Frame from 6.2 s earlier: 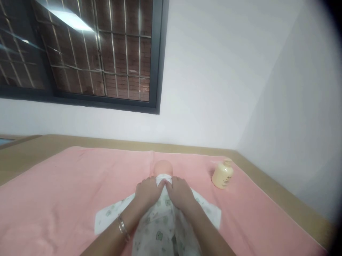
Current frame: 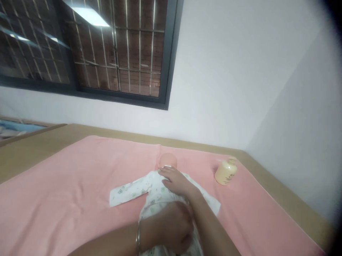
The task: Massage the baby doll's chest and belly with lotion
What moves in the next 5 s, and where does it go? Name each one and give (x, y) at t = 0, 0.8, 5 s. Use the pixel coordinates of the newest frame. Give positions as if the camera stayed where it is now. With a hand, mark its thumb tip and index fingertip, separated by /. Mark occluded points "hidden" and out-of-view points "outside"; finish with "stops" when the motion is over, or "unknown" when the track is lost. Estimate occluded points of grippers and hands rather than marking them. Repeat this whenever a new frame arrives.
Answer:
left hand: (190, 240)/(182, 237) (211, 145)/(218, 151) unknown
right hand: (164, 180)/(156, 173) (230, 161)/(228, 147) (130, 236)/(142, 175)

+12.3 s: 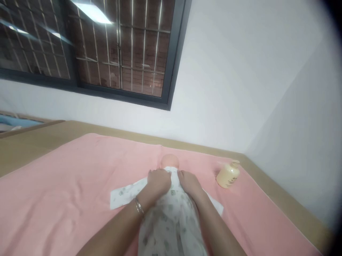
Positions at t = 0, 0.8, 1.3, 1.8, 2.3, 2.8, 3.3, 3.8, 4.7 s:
right hand: (180, 170)/(179, 178) (179, 170)/(179, 178) (179, 170)/(179, 178) (176, 175)/(180, 178) (176, 170)/(180, 177) (179, 167)/(180, 173) (177, 171)/(180, 178) (179, 178)/(180, 182) (177, 171)/(180, 177)

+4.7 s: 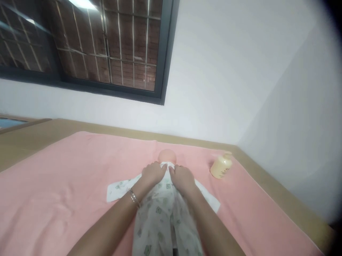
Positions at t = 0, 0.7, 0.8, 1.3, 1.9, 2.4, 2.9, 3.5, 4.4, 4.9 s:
baby doll in white patterned onesie: (165, 201) (165, 197) (165, 198) (165, 198) (165, 198) (162, 194) (166, 195) (166, 197) stops
left hand: (166, 164)/(160, 168) (167, 162)/(160, 170) (166, 162)/(160, 170) (166, 162)/(160, 169) (166, 162)/(160, 169) (164, 162)/(159, 170) (166, 170)/(159, 173) (162, 178)/(162, 176) (164, 169)/(162, 172) (166, 172)/(162, 173)

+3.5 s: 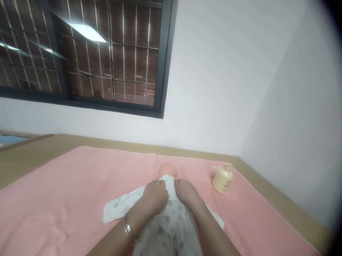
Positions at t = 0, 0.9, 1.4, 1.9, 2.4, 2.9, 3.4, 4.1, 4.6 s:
left hand: (163, 194)/(163, 192) (165, 183)/(163, 187) (168, 187)/(163, 188) (169, 183)/(163, 185) (164, 180)/(161, 184) (168, 187)/(164, 187) (167, 180)/(163, 186) (167, 177)/(162, 182) (167, 177)/(162, 182)
right hand: (176, 180)/(176, 188) (174, 179)/(175, 187) (173, 180)/(175, 188) (175, 182)/(174, 188) (177, 193)/(177, 199) (174, 180)/(175, 189) (174, 189)/(173, 192) (173, 178)/(175, 185) (173, 178)/(175, 184)

